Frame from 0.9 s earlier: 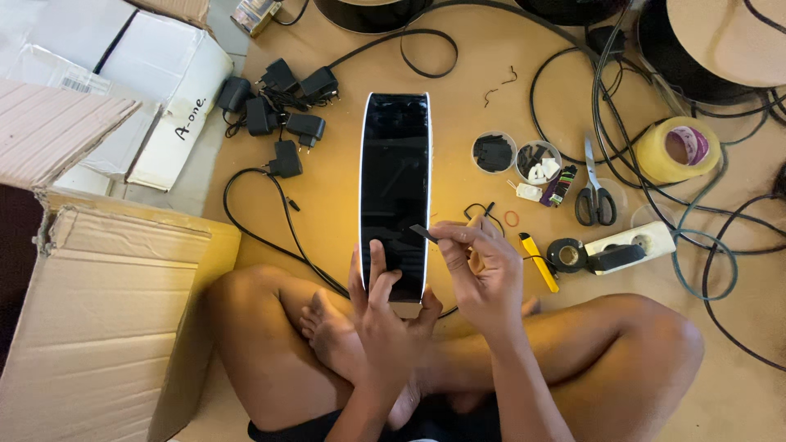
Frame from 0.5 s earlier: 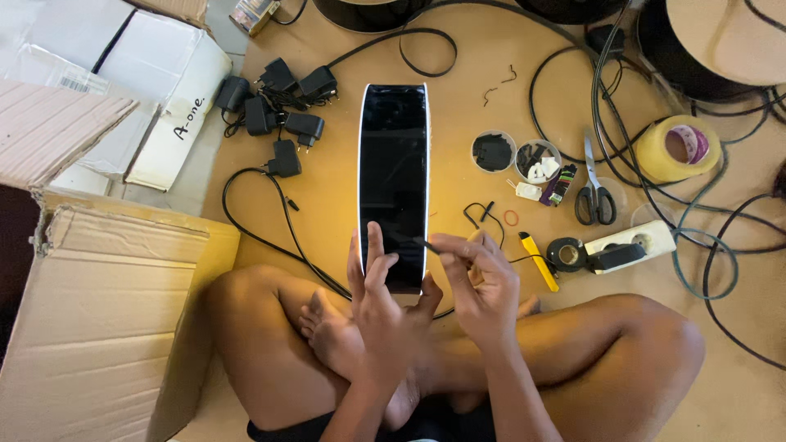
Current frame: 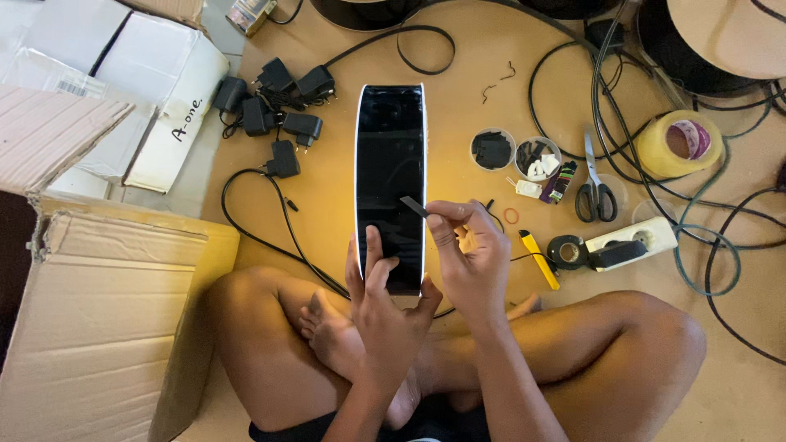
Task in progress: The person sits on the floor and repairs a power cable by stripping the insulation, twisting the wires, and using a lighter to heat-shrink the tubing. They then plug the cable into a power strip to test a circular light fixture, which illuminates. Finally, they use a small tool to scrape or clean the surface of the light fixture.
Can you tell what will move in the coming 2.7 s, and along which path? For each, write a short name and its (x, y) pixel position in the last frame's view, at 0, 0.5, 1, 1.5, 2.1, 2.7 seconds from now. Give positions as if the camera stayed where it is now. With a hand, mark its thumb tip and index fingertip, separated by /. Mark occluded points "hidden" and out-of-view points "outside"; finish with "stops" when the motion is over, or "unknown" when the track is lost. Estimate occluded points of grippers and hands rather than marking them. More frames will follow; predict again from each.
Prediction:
small dark scraper blade: (415, 206) (415, 215) (414, 234) (418, 207) (413, 223) (416, 208)
right hand: (434, 216)/(429, 209) (432, 225)/(427, 218) (432, 241)/(422, 240) (434, 218)/(430, 208) (432, 233)/(426, 227) (434, 217)/(430, 210)

